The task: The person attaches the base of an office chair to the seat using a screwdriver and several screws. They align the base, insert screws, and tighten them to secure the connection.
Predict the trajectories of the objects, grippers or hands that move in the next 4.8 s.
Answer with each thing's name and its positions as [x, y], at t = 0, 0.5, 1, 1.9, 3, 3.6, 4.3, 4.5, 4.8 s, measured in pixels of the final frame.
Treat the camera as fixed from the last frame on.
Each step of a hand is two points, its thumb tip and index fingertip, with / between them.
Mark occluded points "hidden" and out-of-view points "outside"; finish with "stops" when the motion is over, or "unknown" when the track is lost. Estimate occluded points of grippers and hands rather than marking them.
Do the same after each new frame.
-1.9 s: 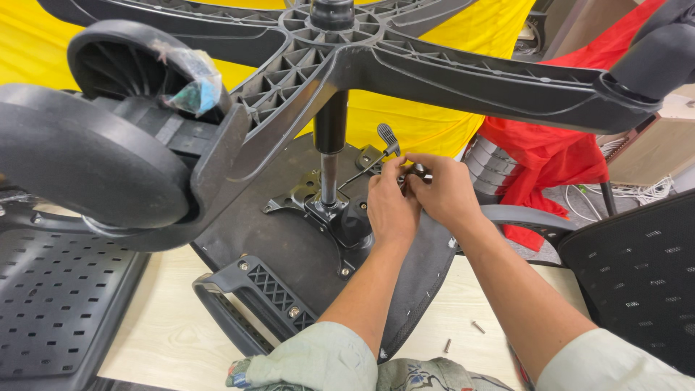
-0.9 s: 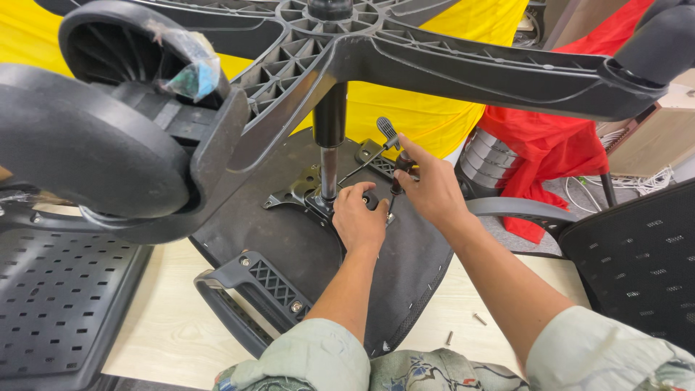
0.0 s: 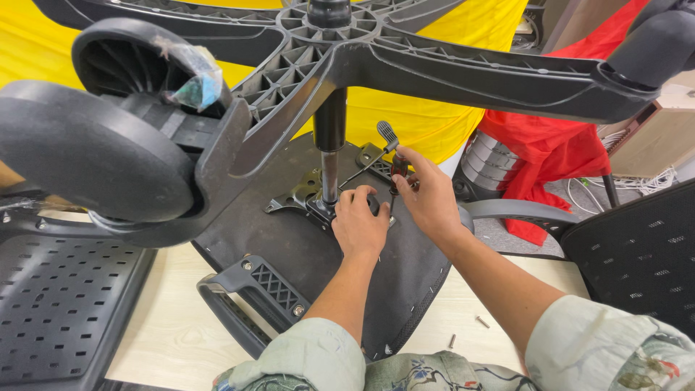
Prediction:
left hand: [386, 207]/[372, 193] [408, 198]/[371, 188] [402, 195]/[391, 184] [402, 192]/[397, 181] stops
right hand: [395, 180]/[400, 149] [401, 169]/[412, 145] [400, 160]/[410, 144] [400, 176]/[404, 138] [403, 180]/[402, 146] [396, 178]/[407, 149] [405, 179]/[402, 149] [402, 176]/[409, 146] [400, 176]/[413, 149]

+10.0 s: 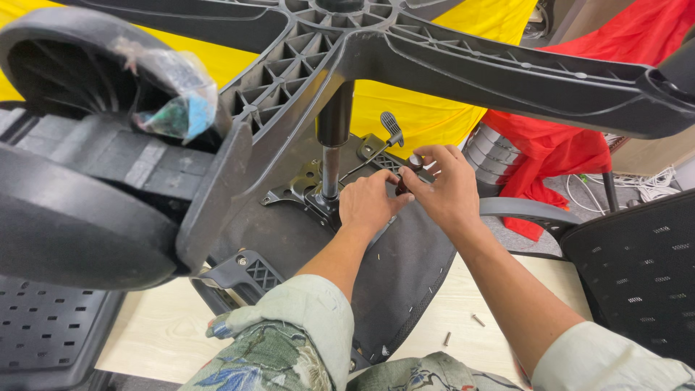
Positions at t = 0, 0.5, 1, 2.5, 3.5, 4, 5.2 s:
right hand: [402, 171]/[417, 152] [407, 174]/[416, 139] [399, 175]/[413, 157] [408, 180]/[418, 147] [409, 175]/[407, 148] [403, 173]/[417, 153] [408, 181]/[402, 158]

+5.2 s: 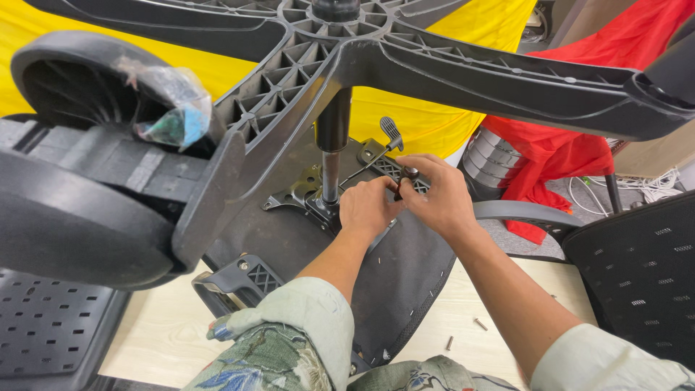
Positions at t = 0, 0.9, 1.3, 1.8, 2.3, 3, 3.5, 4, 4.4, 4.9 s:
right hand: [407, 182]/[401, 159] [406, 181]/[410, 155] [404, 177]/[415, 160] [406, 177]/[410, 154] [401, 175]/[424, 166] [404, 179]/[422, 165] [406, 180]/[419, 157] [407, 179]/[415, 155] [399, 181]/[425, 174] [413, 182]/[415, 152]

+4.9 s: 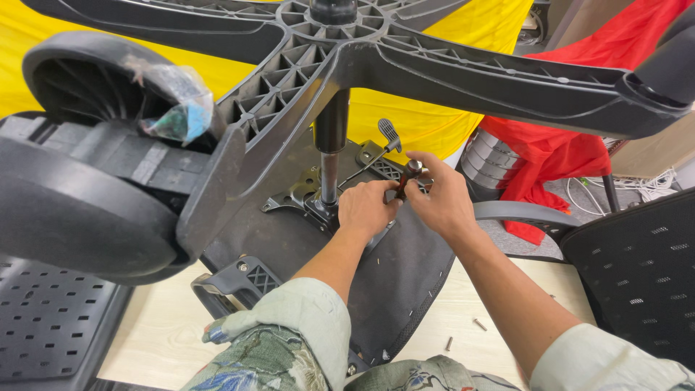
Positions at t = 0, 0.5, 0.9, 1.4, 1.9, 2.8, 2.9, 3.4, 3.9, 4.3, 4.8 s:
right hand: [411, 183]/[412, 153] [400, 185]/[415, 167] [396, 184]/[422, 169] [397, 183]/[419, 172] [401, 182]/[412, 160] [397, 183]/[402, 158] [397, 183]/[404, 159] [395, 183]/[401, 159] [392, 187]/[407, 172] [394, 185]/[394, 161] [403, 176]/[411, 154]

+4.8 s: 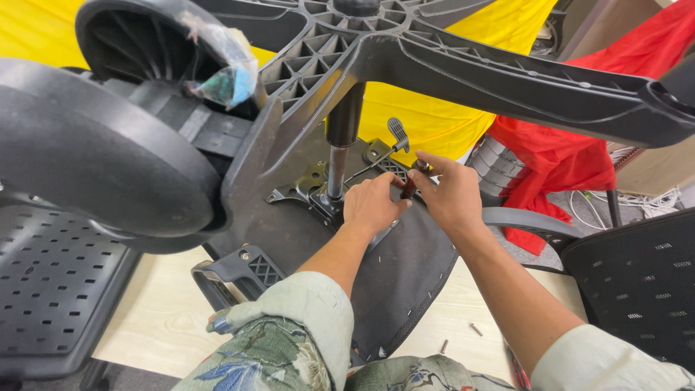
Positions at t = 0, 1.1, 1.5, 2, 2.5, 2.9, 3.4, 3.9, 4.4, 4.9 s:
dark-handled screwdriver with silver end cap: [409, 187] [409, 186] [408, 188] [408, 189] [425, 195] [442, 211] [470, 264] [481, 322] [489, 367] outside
left hand: [408, 204]/[400, 188] [411, 200]/[403, 190] [409, 200]/[406, 187] [406, 205]/[401, 188] [405, 212]/[402, 200] [401, 219]/[399, 213] [405, 281]/[396, 251] [396, 292]/[389, 268] [429, 323]/[439, 315] [437, 347]/[437, 342]
right hand: [411, 172]/[420, 150] [400, 169]/[423, 153] [413, 182]/[405, 158] [408, 176]/[414, 155] [428, 176]/[451, 186] [460, 201]/[479, 208] [521, 270]/[496, 273] [474, 282]/[476, 288] [485, 324]/[484, 330] [514, 373]/[513, 377]

